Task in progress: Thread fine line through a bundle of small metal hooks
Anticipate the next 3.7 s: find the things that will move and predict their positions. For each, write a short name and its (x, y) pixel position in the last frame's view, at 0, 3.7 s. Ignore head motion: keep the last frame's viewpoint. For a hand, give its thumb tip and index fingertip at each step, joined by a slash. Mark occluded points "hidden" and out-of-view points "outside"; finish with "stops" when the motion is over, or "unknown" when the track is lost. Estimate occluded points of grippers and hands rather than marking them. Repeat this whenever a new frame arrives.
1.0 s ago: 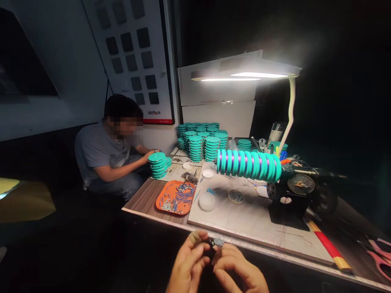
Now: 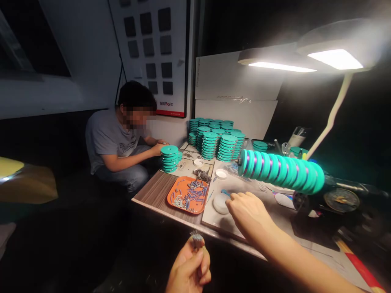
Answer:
left hand: (205, 248)/(206, 245) (239, 191)/(230, 181)
right hand: (238, 204)/(234, 213) (278, 244)/(268, 254)

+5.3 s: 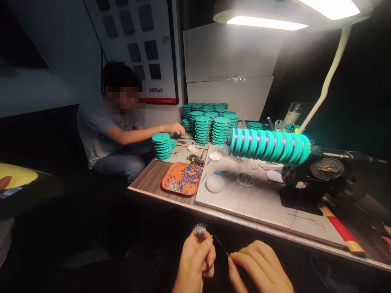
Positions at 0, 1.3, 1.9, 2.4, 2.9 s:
bundle of small metal hooks: (200, 232) (185, 229) (197, 231) (199, 231) (201, 233)
left hand: (213, 234)/(211, 242) (194, 220)/(194, 241) (205, 229)/(202, 243) (207, 230)/(206, 242) (209, 235)/(208, 245)
right hand: (234, 254)/(231, 266) (228, 258)/(222, 264) (228, 252)/(223, 259) (225, 252)/(220, 258) (220, 245)/(220, 257)

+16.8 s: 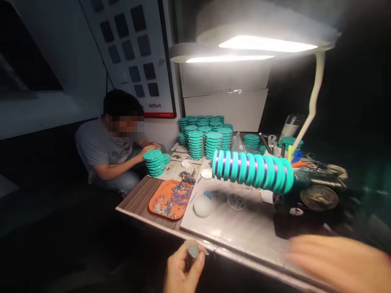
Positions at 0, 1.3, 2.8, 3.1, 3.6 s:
bundle of small metal hooks: (193, 251) (157, 273) (159, 287) (146, 273) (139, 276)
left hand: (207, 254)/(207, 261) (166, 273)/(164, 287) (175, 286)/outside (158, 275)/(165, 292) (154, 270)/outside

